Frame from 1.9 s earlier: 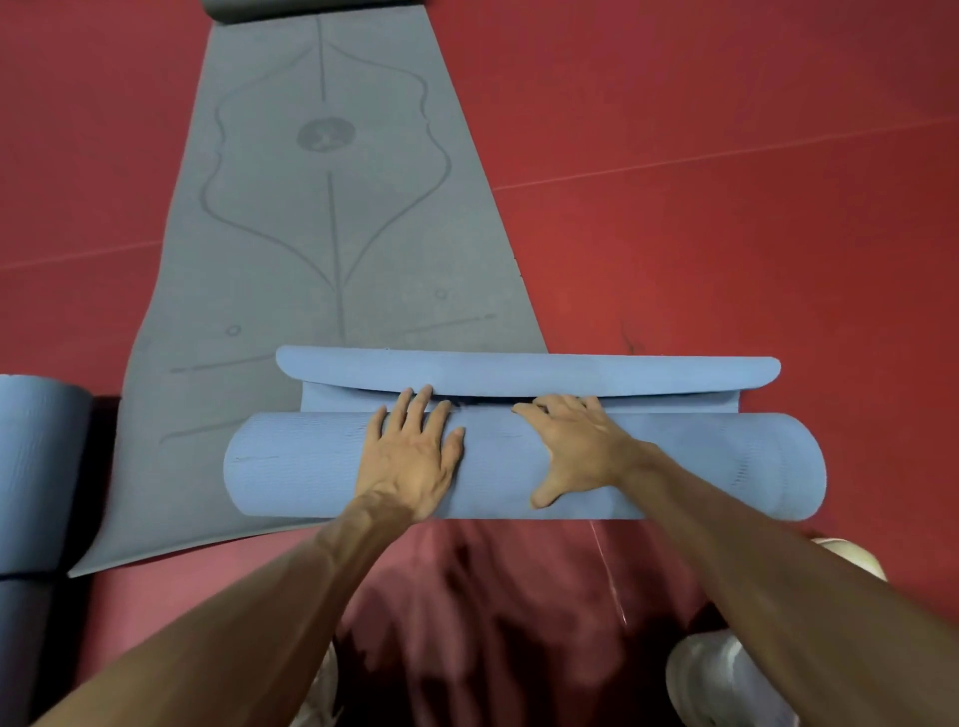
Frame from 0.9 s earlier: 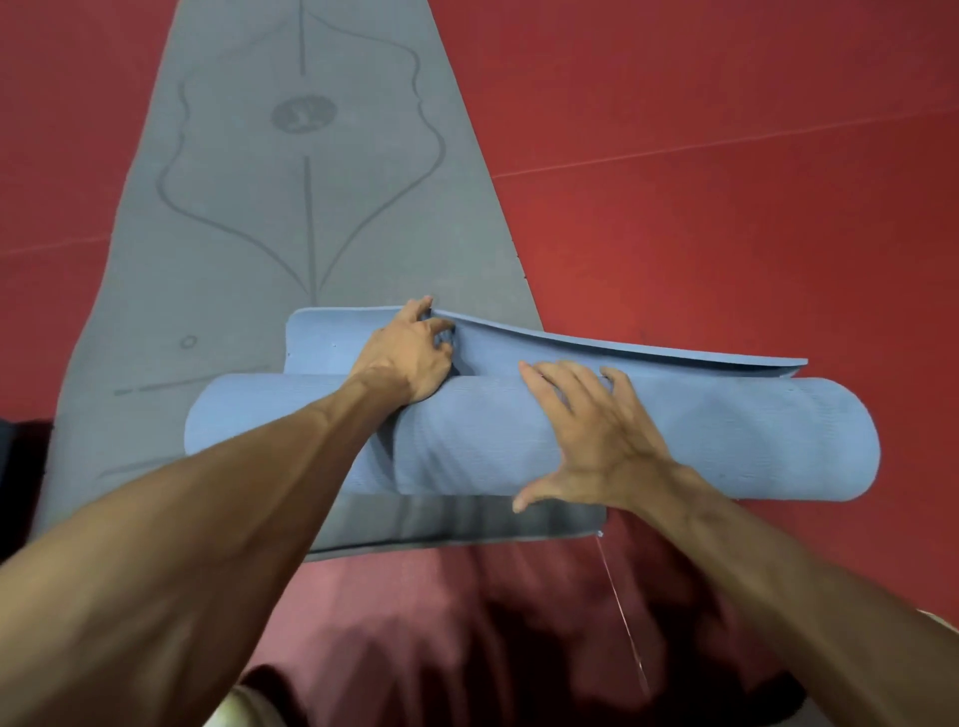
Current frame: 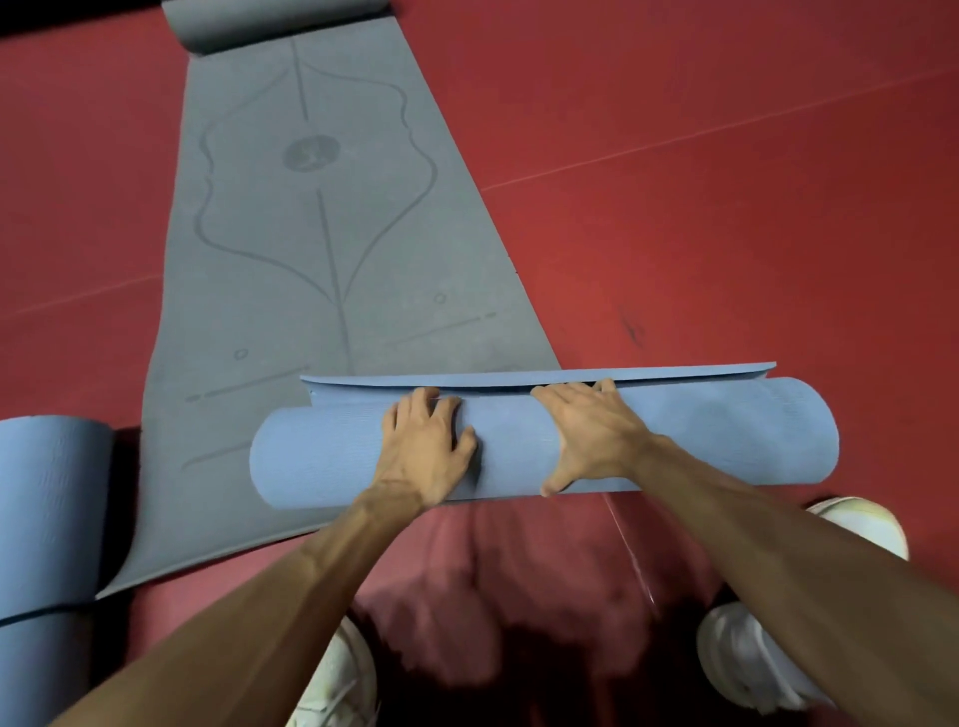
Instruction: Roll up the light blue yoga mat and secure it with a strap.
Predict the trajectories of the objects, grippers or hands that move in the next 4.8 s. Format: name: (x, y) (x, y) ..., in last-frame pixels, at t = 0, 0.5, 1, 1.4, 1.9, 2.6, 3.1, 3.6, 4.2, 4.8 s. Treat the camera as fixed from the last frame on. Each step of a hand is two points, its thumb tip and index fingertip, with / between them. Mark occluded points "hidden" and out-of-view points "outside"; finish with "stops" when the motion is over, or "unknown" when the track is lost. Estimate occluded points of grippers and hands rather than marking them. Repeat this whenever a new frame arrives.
light blue yoga mat: (539, 438) (536, 437) (540, 441) (539, 451) (539, 454) (639, 376) outside outside outside outside
left hand: (469, 425)/(458, 398) (507, 363)/(496, 382) (544, 466)/(501, 407) (525, 509)/(532, 393) (541, 515)/(546, 390) (635, 477)/(625, 313) outside outside outside outside
right hand: (537, 492)/(533, 394) (540, 502)/(543, 402) (558, 395)/(571, 368) (553, 412)/(556, 397) (629, 526)/(608, 402) (763, 444)/(737, 277) unknown

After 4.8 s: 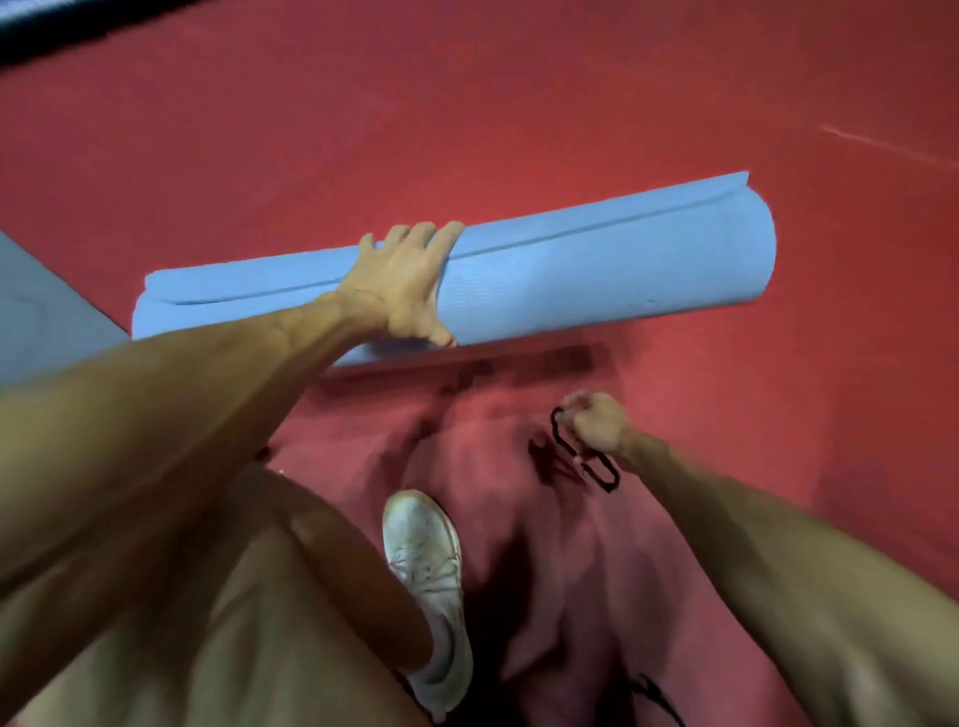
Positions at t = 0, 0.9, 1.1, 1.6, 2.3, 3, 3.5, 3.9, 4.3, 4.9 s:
light blue yoga mat: (468, 285) outside outside outside outside outside outside outside outside outside
black loop strap: (584, 450) outside outside outside outside hidden hidden hidden hidden hidden
left hand: (451, 351)/(455, 231) outside outside outside outside outside outside outside outside outside
right hand: (563, 422)/(552, 416) outside outside outside outside outside outside outside outside outside

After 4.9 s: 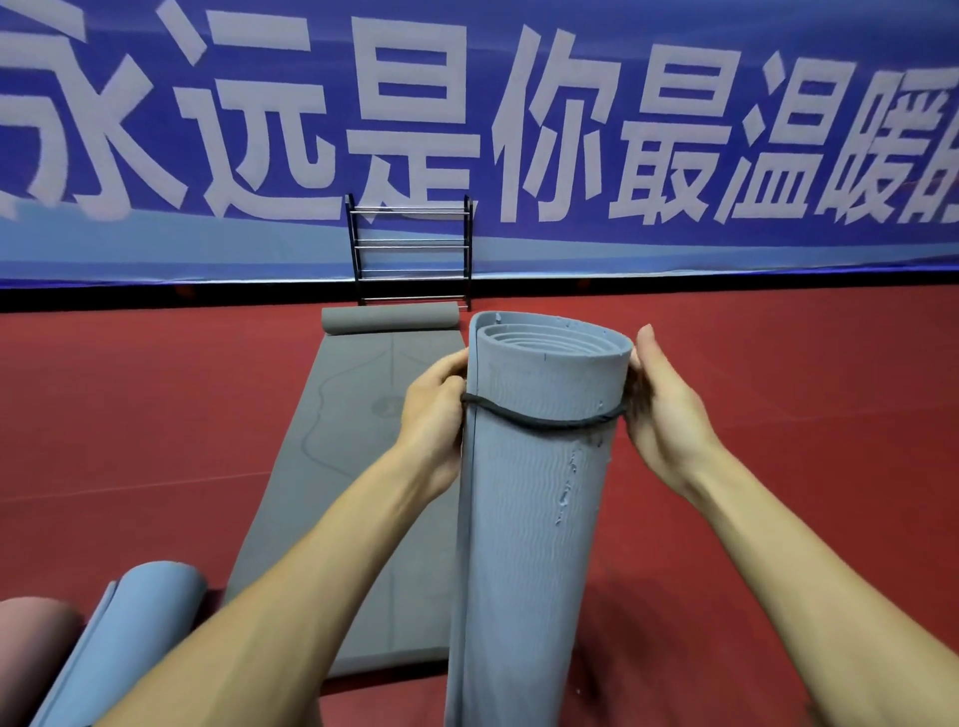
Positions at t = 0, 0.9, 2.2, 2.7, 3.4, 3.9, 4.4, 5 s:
light blue yoga mat: (530, 540) (547, 558) (534, 556) (533, 586) (517, 620) (532, 591) (531, 553) (526, 523)
black loop strap: (542, 421) (597, 546) (558, 621) outside outside outside (543, 642) (525, 555)
left hand: (471, 394)/(498, 358) (549, 513)/(536, 437) (544, 554)/(508, 454) (498, 261)/(526, 300) (480, 348)/(478, 379) (544, 533)/(500, 446) (525, 580)/(481, 489) (510, 568)/(491, 515)
right hand: (627, 331)/(575, 354) (608, 461)/(603, 397) (581, 490)/(575, 435) (655, 317)/(593, 344) (563, 365)/(535, 371) (651, 340)/(581, 371) (558, 589)/(557, 514) (535, 573)/(550, 528)

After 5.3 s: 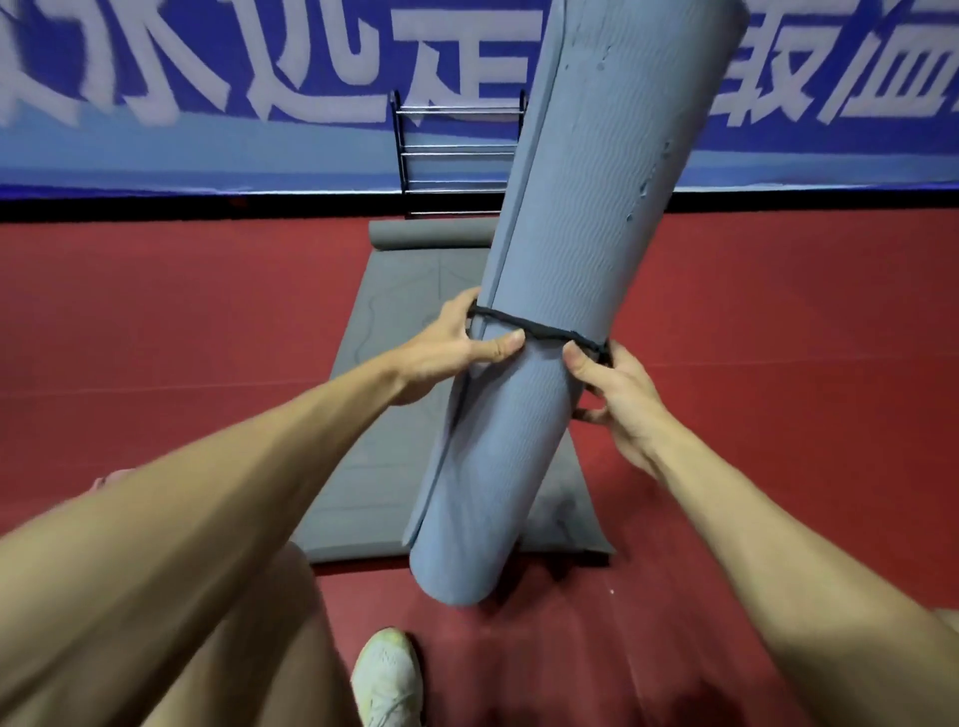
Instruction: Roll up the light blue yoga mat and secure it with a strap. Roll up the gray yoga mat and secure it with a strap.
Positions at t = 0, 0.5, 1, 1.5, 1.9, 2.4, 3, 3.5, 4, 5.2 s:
light blue yoga mat: (542, 315) (274, 338) (20, 607) (57, 665) (36, 690) (293, 473) stops
black loop strap: (539, 330) (215, 253) (30, 501) (74, 562) outside (109, 582) stops
gray yoga mat: (408, 412) (408, 412) (408, 412) (408, 412) (408, 412) (408, 412) (408, 412) (428, 415) (449, 441) (464, 467)
left hand: (534, 343)/(504, 297) (266, 307)/(211, 257) (39, 544)/outside (83, 594)/outside (88, 574)/(31, 540) (252, 423)/(259, 415) (419, 498)/(417, 501) (406, 572)/(404, 571) (455, 588)/(455, 595) (435, 649)/(442, 616)
right hand: (559, 347)/(564, 334) (267, 277)/(297, 307) (71, 543)/(139, 503) (132, 594)/(163, 569) (131, 565)/(130, 564) (332, 421)/(345, 419) (469, 510)/(477, 498) (482, 561)/(469, 557) (536, 590)/(522, 588) (517, 605)/(507, 592)

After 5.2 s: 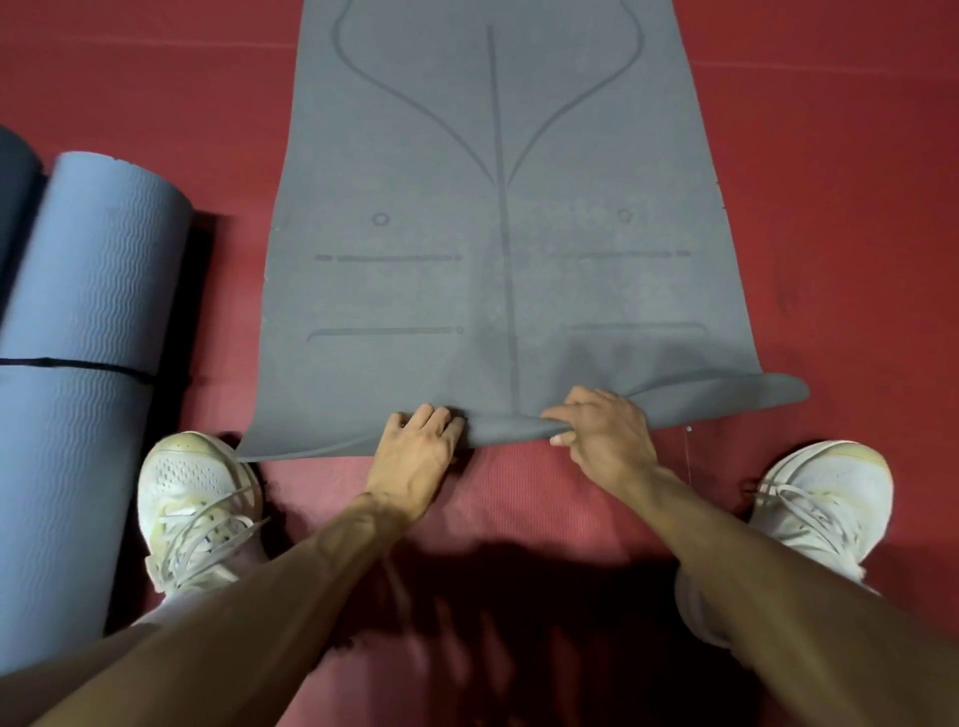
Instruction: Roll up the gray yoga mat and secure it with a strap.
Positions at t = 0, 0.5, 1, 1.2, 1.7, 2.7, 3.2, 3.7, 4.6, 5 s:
gray yoga mat: (503, 232) (493, 233) (493, 249) (493, 251) (492, 253) (489, 244) (489, 233) (489, 225) (490, 214) (492, 211)
left hand: (435, 472)/(447, 436) (427, 444)/(440, 439) (421, 431)/(429, 435) (429, 426)/(423, 399) (454, 458)/(436, 433) (446, 421)/(432, 393) (431, 444)/(431, 398) (438, 389)/(444, 370) (442, 354)/(437, 347) (445, 374)/(446, 343)
right hand: (553, 437)/(540, 420) (527, 445)/(524, 433) (527, 432)/(525, 430) (527, 435)/(537, 426) (521, 428)/(530, 423) (532, 437)/(523, 407) (529, 402)/(511, 388) (533, 394)/(520, 377) (512, 349)/(503, 331) (511, 345)/(506, 330)

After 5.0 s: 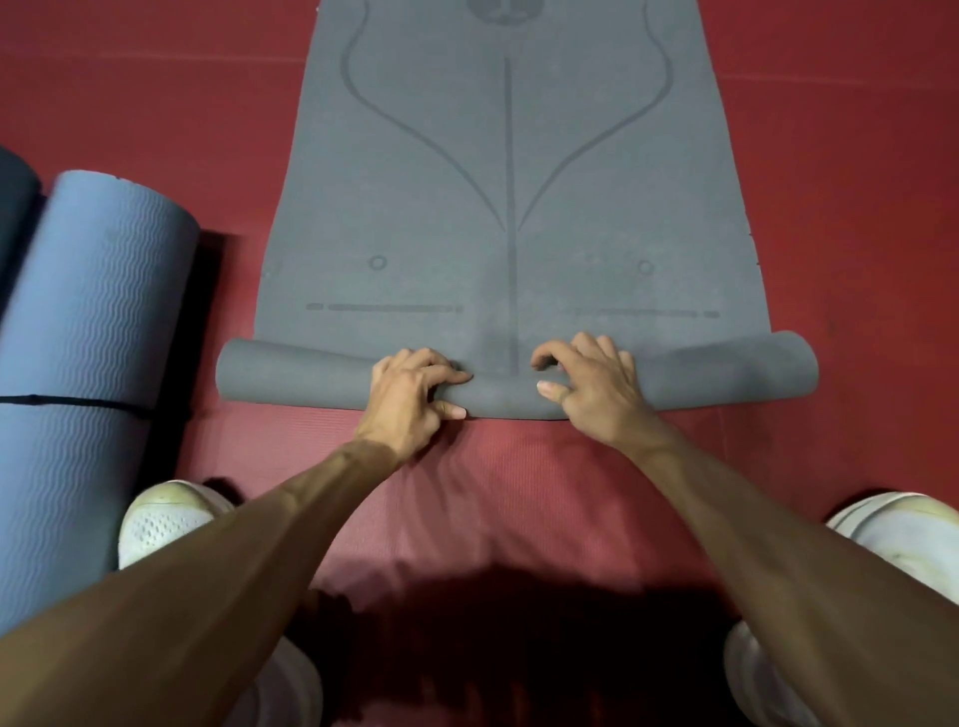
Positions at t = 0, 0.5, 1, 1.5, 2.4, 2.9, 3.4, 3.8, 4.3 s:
gray yoga mat: (511, 228) (510, 212) (509, 204) (509, 200) (510, 230) (512, 216) (511, 210) (511, 202) (511, 185)
left hand: (465, 409)/(467, 375) (463, 368)/(479, 347) (479, 354)/(464, 337) (460, 399)/(474, 344) (452, 404)/(457, 390) (462, 360)/(461, 354) (475, 353)/(469, 327) (472, 324)/(457, 309) (467, 286)/(452, 293)
right hand: (537, 378)/(532, 362) (541, 422)/(552, 356) (525, 366)/(537, 336) (524, 380)/(535, 353) (530, 455)/(535, 391) (526, 379)/(520, 351) (527, 343)/(522, 329) (519, 397)/(548, 317) (512, 349)/(546, 287)

